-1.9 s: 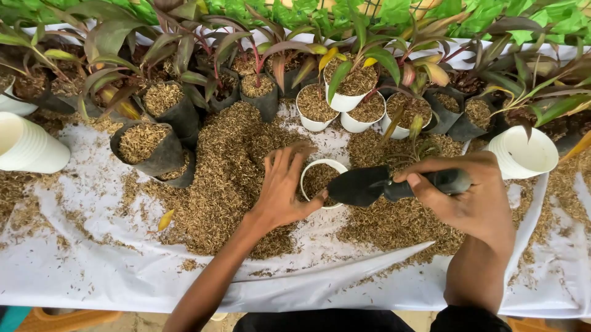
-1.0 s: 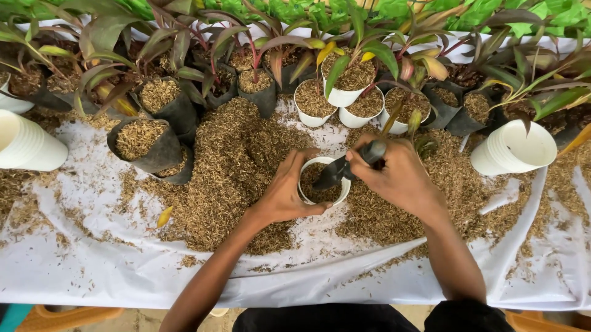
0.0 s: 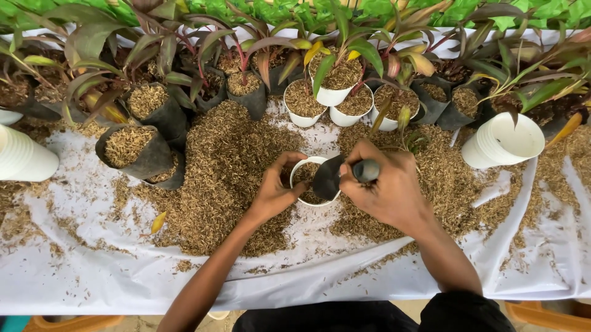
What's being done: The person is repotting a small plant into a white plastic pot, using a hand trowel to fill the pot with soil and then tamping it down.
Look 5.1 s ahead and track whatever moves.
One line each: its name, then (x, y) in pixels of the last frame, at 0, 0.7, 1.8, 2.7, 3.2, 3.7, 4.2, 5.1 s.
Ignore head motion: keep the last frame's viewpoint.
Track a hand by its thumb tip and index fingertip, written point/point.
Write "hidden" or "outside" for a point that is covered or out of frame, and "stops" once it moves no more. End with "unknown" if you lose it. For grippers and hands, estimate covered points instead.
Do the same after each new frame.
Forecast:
black hand trowel: (343, 174) (336, 176) (323, 170) (338, 164) (340, 164) (337, 171) (333, 166) (331, 169)
left hand: (304, 183)/(307, 157) (308, 185)/(315, 167) (313, 183)/(321, 164) (296, 170)/(301, 163) (298, 174)/(296, 160) (307, 179)/(311, 153) (300, 171)/(310, 162) (293, 176)/(294, 166)
right hand: (347, 170)/(355, 178) (321, 161)/(340, 184) (305, 172)/(322, 186) (323, 152)/(340, 173) (328, 151)/(344, 174) (319, 155)/(329, 177) (318, 147)/(328, 171) (318, 142)/(321, 166)

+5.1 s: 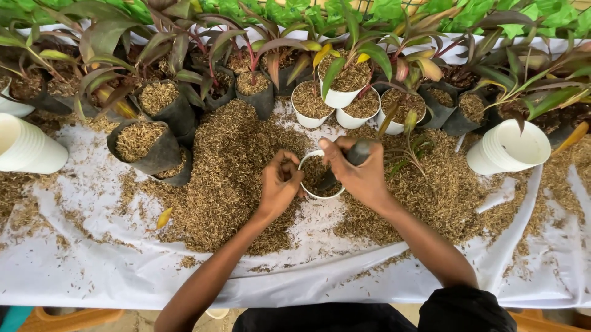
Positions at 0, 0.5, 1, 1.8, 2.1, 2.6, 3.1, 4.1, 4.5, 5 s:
black hand trowel: (342, 167) (364, 157) (384, 169) (372, 194) stops
small green-leaved seedling: (411, 153) (411, 153) (411, 153) (421, 150) (422, 152) (347, 156) (337, 165) (329, 170) stops
left hand: (298, 176)/(300, 166) (300, 173)/(306, 161) (321, 182)/(323, 160) (326, 182)/(335, 155) (322, 183)/(329, 151) (329, 188)/(331, 160) (320, 179)/(333, 159) (318, 160)/(321, 159) (328, 171)/(331, 162) (323, 161)/(326, 152)
right hand: (325, 142)/(327, 166) (347, 127)/(340, 148) (351, 149)/(350, 130) (438, 184)/(434, 171) (403, 171)/(404, 160) (336, 173)/(344, 166) (331, 182)/(339, 180) (333, 183)/(327, 180) (328, 176)/(320, 171) (329, 179)/(326, 174)

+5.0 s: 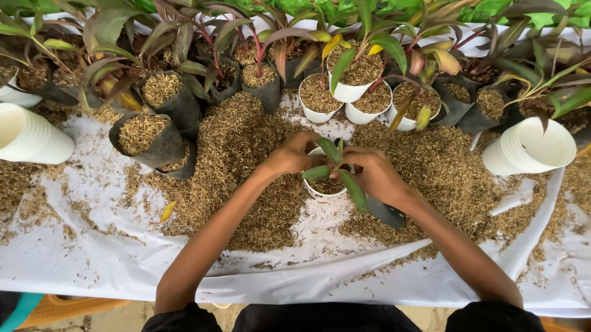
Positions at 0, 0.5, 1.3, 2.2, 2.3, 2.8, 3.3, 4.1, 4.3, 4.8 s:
black hand trowel: (375, 204) (375, 204) (375, 204) (404, 164) (414, 181) (358, 222) (291, 217) (366, 212) (367, 203) (378, 194)
small green-leaved seedling: (335, 166) (335, 159) (337, 163) (326, 157) (326, 157) (319, 159) (323, 154) (333, 159) stops
left hand: (329, 158)/(333, 149) (330, 167)/(334, 155) (324, 177)/(330, 162) (317, 177)/(322, 173) (318, 179)/(321, 165) (316, 178)/(311, 166) (318, 175)/(319, 168) (320, 178)/(329, 165) (308, 176)/(321, 181) (319, 181)/(324, 173)
right hand: (335, 177)/(332, 172) (334, 172)/(332, 169) (334, 174)/(331, 169) (419, 146)/(419, 109) (443, 168)/(445, 123) (391, 229)/(385, 214) (323, 219)/(314, 206) (407, 218)/(396, 203) (408, 203)/(394, 194) (422, 193)/(408, 184)

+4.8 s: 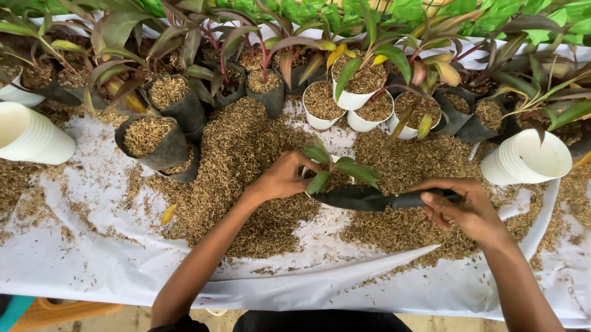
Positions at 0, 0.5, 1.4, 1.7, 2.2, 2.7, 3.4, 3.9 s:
black hand trowel: (384, 200) (383, 203) (299, 217) (330, 230) (413, 218) (389, 169) (374, 177) (438, 191)
left hand: (322, 187)/(328, 179) (324, 184)/(328, 179) (320, 184)/(329, 181) (322, 182)/(330, 177) (322, 187)/(331, 180) (325, 180)/(335, 165) (322, 182)/(329, 170) (333, 215)/(341, 165)
right hand: (425, 201)/(411, 192) (425, 208)/(415, 195) (332, 230)/(320, 210) (364, 246)/(354, 225) (454, 234)/(445, 215) (423, 193)/(416, 170) (408, 197)/(397, 176) (472, 205)/(466, 187)

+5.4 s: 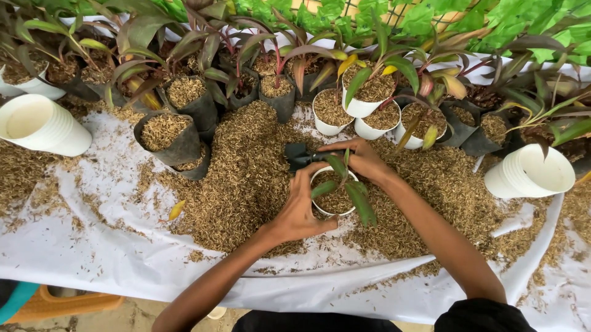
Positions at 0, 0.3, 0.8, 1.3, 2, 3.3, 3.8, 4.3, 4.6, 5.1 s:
white plastic pot: (333, 191) (334, 190) (334, 190) (337, 185) (336, 185) (272, 141) (267, 137) (262, 135) (262, 134) (269, 137)
black hand trowel: (310, 157) (333, 145) (391, 151) (403, 143) (397, 150) (339, 154) (367, 171) (330, 181) (353, 200) (341, 206)
small green-leaved seedling: (343, 183) (341, 182) (342, 182) (344, 178) (343, 180) (268, 135) (261, 128) (256, 126) (255, 124) (264, 129)
left hand: (335, 220)/(326, 166) (332, 219)/(332, 171) (338, 219)/(321, 161) (334, 212)/(335, 150) (327, 211)/(332, 156) (297, 163)/(249, 125) (289, 158)/(243, 118) (284, 157)/(239, 118) (277, 158)/(239, 116) (287, 161)/(247, 119)
right hand: (329, 156)/(318, 148) (362, 151)/(348, 139) (426, 153)/(411, 142) (430, 142)/(421, 135) (417, 147)/(412, 133) (372, 182)/(369, 161) (373, 197)/(379, 170) (343, 209)/(344, 177) (365, 231)/(368, 197) (354, 231)/(355, 195)

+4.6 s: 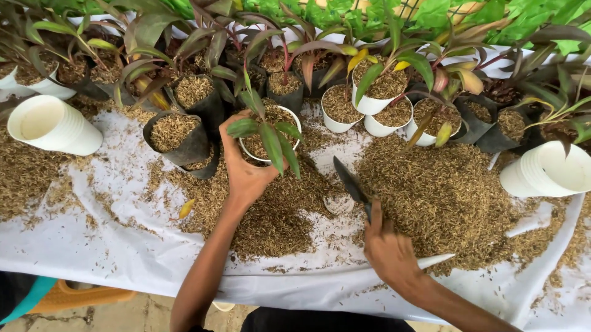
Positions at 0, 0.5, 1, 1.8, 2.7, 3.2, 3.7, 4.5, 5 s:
white plastic pot: (270, 135) (277, 137) (277, 136) (263, 137) (248, 135) (249, 134) (257, 135) (313, 159) (333, 177)
black hand trowel: (362, 198) (350, 205) (360, 220) (318, 189) (340, 152) (298, 197) (313, 215) (353, 229) (390, 202)
small green-leaved seedling: (262, 124) (272, 129) (269, 128) (248, 128) (231, 125) (231, 124) (241, 126) (309, 152) (335, 171)
left hand: (286, 159)/(247, 116) (295, 161)/(254, 120) (292, 159)/(251, 118) (288, 157)/(235, 125) (274, 149)/(209, 127) (277, 150)/(211, 125) (277, 153)/(224, 128) (325, 183)/(295, 139) (345, 206)/(320, 154)
right hand: (374, 230)/(378, 196) (363, 230)/(364, 194) (371, 239)/(361, 230) (328, 193)/(320, 195) (347, 178)/(355, 161) (295, 220)/(299, 196) (312, 243)/(312, 218) (351, 261)/(355, 239) (384, 227)/(388, 212)

